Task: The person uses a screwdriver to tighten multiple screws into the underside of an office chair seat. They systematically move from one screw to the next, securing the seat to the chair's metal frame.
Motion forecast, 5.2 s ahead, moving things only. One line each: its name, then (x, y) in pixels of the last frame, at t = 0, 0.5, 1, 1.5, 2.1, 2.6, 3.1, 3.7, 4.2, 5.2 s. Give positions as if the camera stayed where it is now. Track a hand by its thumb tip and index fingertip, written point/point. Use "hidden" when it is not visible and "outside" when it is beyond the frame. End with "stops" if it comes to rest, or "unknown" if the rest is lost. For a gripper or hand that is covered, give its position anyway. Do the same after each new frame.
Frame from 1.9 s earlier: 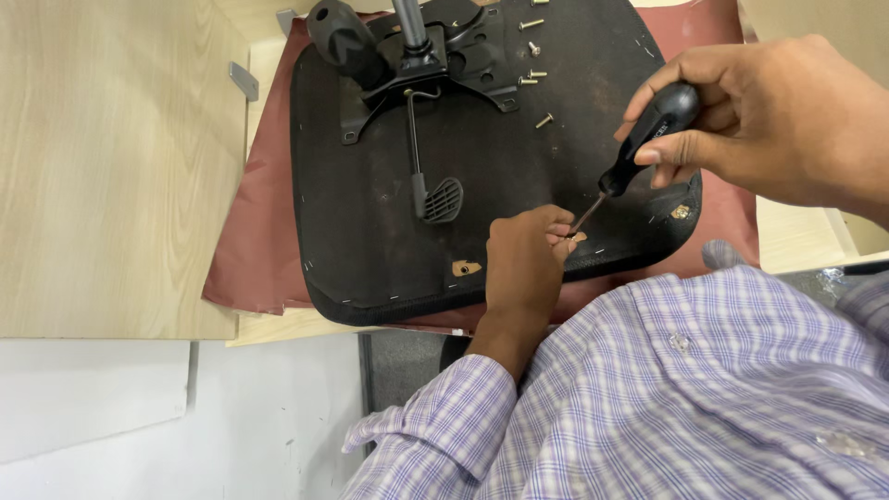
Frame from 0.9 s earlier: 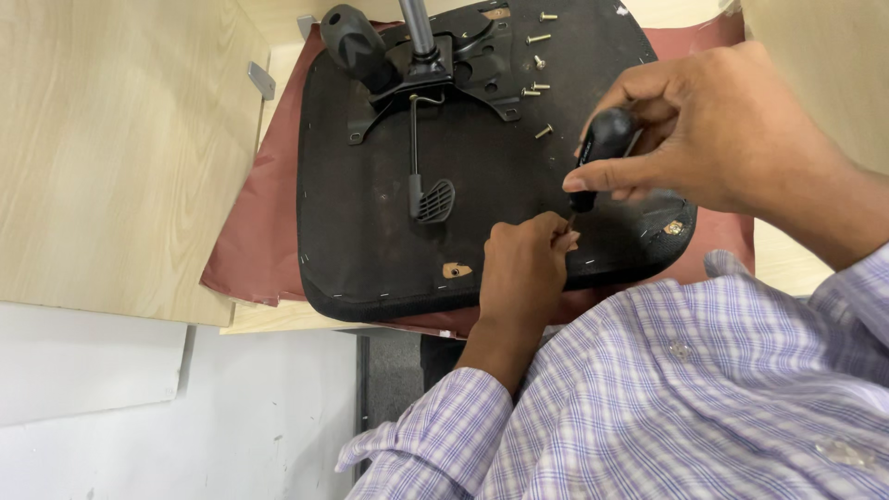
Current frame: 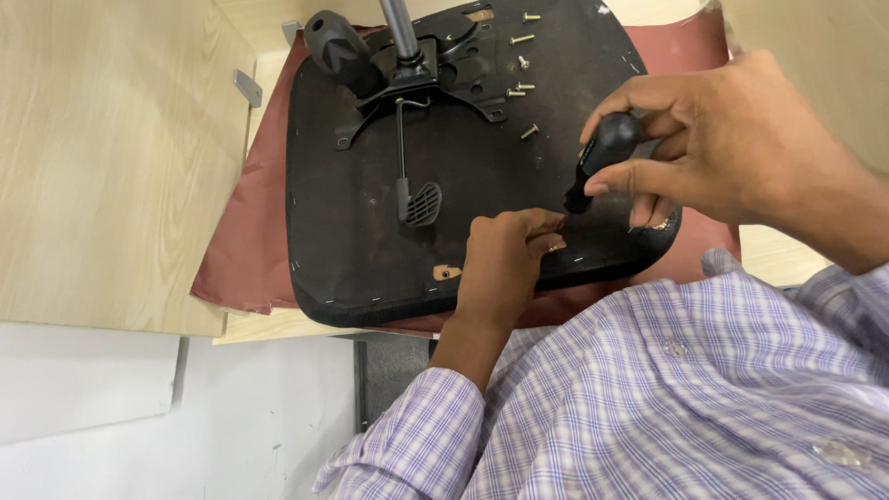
black-handled screwdriver: (594, 167) (586, 161) (570, 161) (572, 163) (578, 155) (579, 145) (582, 147) (580, 147) (585, 150) (578, 159)
right hand: (593, 181)/(601, 131) (568, 171)/(624, 155) (579, 162)/(570, 119) (580, 172)/(558, 148) (603, 129)/(577, 98) (573, 161)/(547, 130) (595, 145)/(581, 107) (572, 162)/(556, 130) (585, 165)/(584, 138) (574, 190)/(566, 171)

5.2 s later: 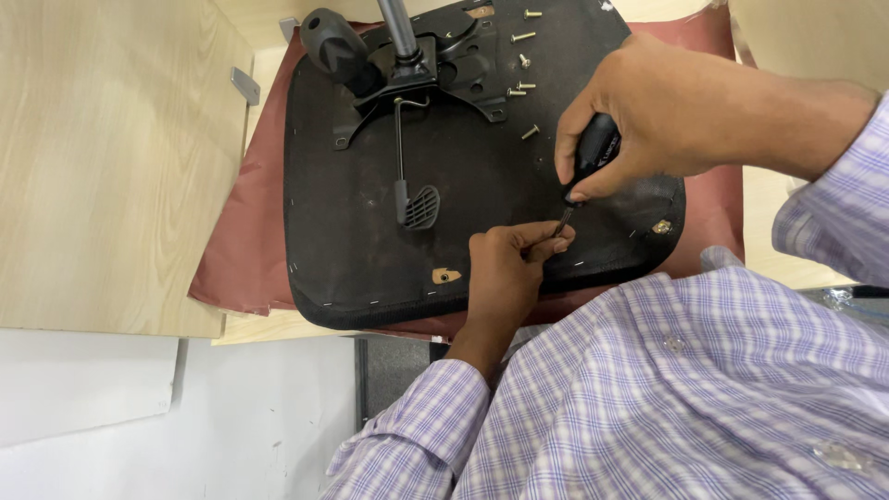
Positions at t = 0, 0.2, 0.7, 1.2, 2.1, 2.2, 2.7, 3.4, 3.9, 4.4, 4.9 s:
black-handled screwdriver: (589, 162) (595, 166) (618, 174) (585, 210) (585, 174) (583, 177) (577, 172) (579, 176) (573, 187) (586, 174) (589, 169)
left hand: (565, 238)/(568, 228) (554, 254)/(562, 200) (574, 244)/(574, 233) (579, 248)/(582, 238) (558, 240)/(573, 231) (560, 239)/(572, 228) (552, 242)/(564, 230) (548, 244)/(564, 234) (553, 248)/(565, 235) (567, 246)/(568, 231) (564, 238)/(565, 228)
right hand: (585, 194)/(576, 175) (578, 201)/(569, 164) (573, 199)/(603, 182) (572, 85)/(635, 160) (567, 85)/(622, 155) (564, 95)/(620, 163) (558, 82)/(607, 157) (561, 79)/(606, 166) (538, 133)/(596, 188) (571, 100)/(605, 164) (567, 126)/(616, 154)

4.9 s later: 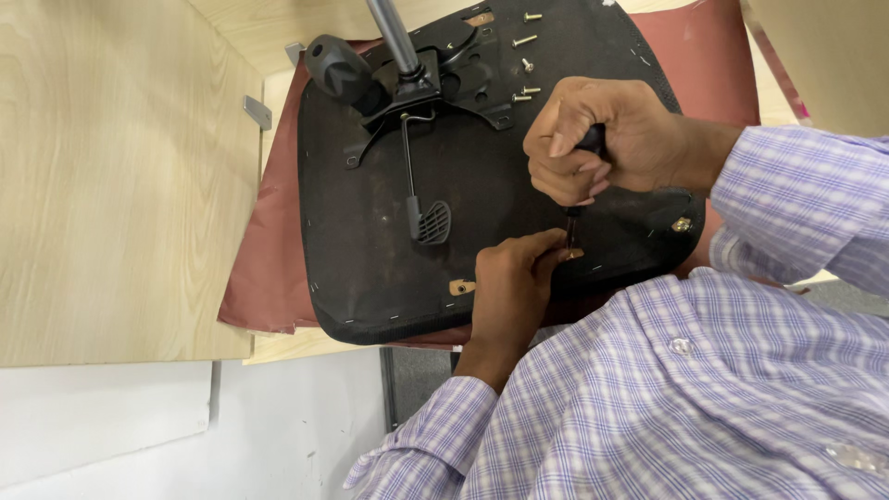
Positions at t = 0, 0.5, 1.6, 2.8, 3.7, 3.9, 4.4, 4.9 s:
black-handled screwdriver: (582, 178) (583, 187) (603, 182) (657, 111) (602, 160) (590, 168) (608, 191) (580, 212)
small silver screw: (528, 148) (528, 148) (528, 148) hidden (431, 284) (420, 288) (456, 284) (461, 289)
left hand: (565, 245)/(566, 234) (560, 250)/(563, 239) (557, 250)/(558, 237) (545, 161)/(554, 130) (433, 275)/(437, 266) (427, 275)/(427, 270) (464, 263)/(467, 261) (470, 277)/(467, 255)
right hand: (556, 138)/(608, 161) (573, 124)/(603, 172) (618, 98)/(628, 153) (664, 55)/(673, 69) (572, 147)/(594, 146) (564, 153)/(581, 156) (580, 170)/(596, 176) (556, 199)/(565, 202)

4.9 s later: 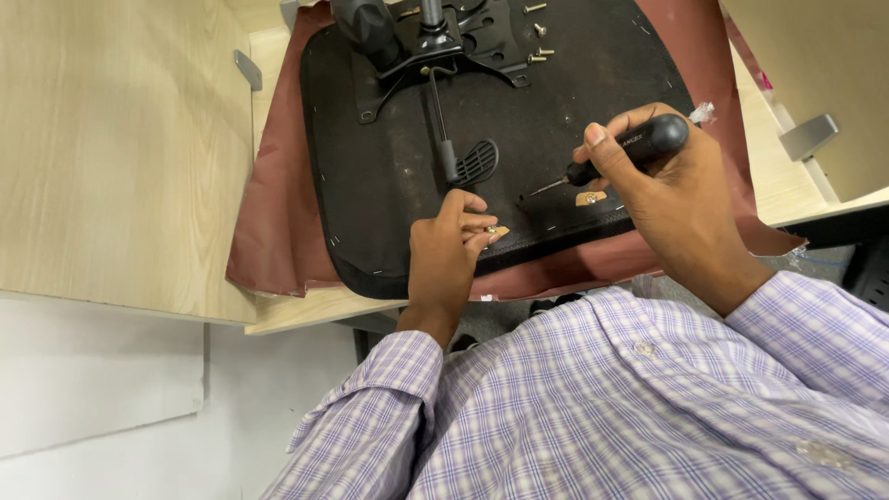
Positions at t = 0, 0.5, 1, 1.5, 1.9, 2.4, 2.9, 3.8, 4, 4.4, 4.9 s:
black-handled screwdriver: (615, 156) (609, 156) (621, 144) (607, 148) (613, 147) (610, 147) (606, 155) (572, 161) (559, 153) (555, 142) (555, 141)
small silver screw: (490, 229) (500, 227) (498, 233) (502, 231) (506, 232) (508, 231) (501, 229) (499, 229) (501, 229) (506, 216) (495, 219)
left hand: (486, 231)/(484, 208) (507, 230)/(506, 218) (506, 242)/(504, 225) (507, 233)/(506, 223) (507, 241)/(506, 232) (509, 244)/(506, 232) (512, 236)/(502, 227) (508, 237)/(504, 230) (510, 238)/(505, 230) (507, 233)/(505, 219) (495, 234)/(489, 221)
right hand: (594, 140)/(600, 146) (589, 139)/(589, 144) (599, 125)/(597, 139) (586, 129)/(586, 141) (593, 127)/(592, 139) (590, 125)/(589, 136) (587, 133)/(587, 146) (540, 159)/(556, 165) (529, 156)/(542, 136) (543, 158)/(542, 116) (544, 159)/(534, 131)

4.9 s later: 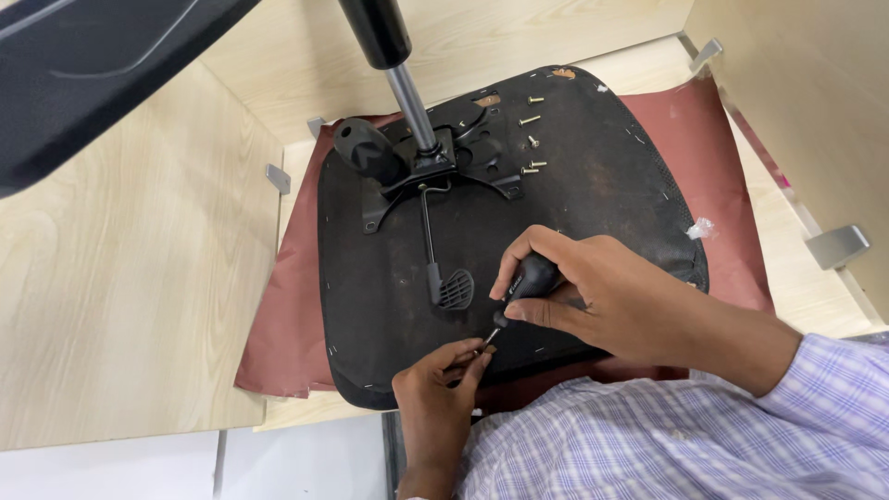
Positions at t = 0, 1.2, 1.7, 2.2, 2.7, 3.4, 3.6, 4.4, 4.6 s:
black-handled screwdriver: (520, 293) (479, 301) (480, 306) (483, 291) (476, 285) (484, 279) (486, 278) (486, 283) (484, 291)
right hand: (509, 313)/(502, 281) (461, 330)/(471, 274) (467, 337)/(468, 301) (456, 314)/(469, 272) (471, 298)/(448, 244) (473, 301)/(484, 265) (474, 304)/(484, 268) (473, 300)/(467, 254) (472, 313)/(459, 267)

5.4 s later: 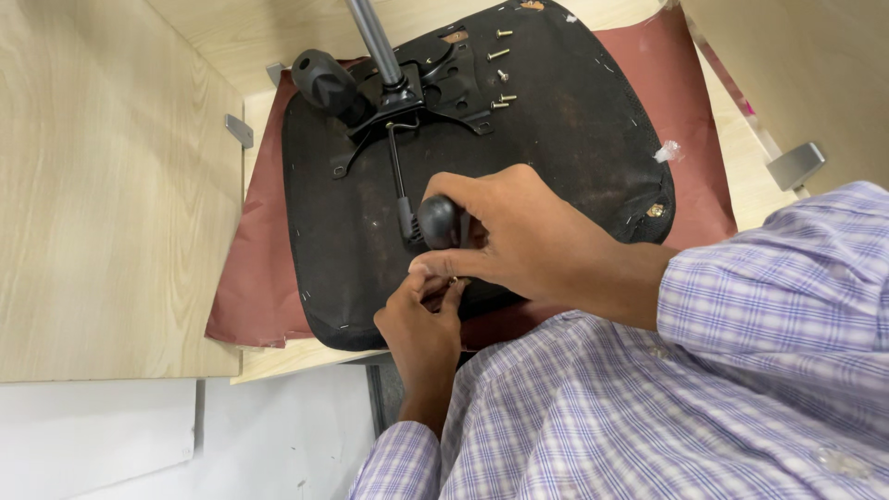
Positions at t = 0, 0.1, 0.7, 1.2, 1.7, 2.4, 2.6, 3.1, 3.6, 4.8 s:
black-handled screwdriver: (442, 233) (436, 233) (411, 219) (425, 213) (429, 215) (424, 224) (424, 228) (434, 220) (440, 215) (437, 229)
right hand: (416, 270)/(436, 228) (406, 273)/(432, 225) (417, 229)/(386, 181) (399, 235)/(396, 179) (402, 243)/(409, 194) (393, 261)/(419, 203) (397, 253)/(400, 224) (404, 254)/(440, 208) (429, 234)/(413, 202) (417, 253)/(424, 215)

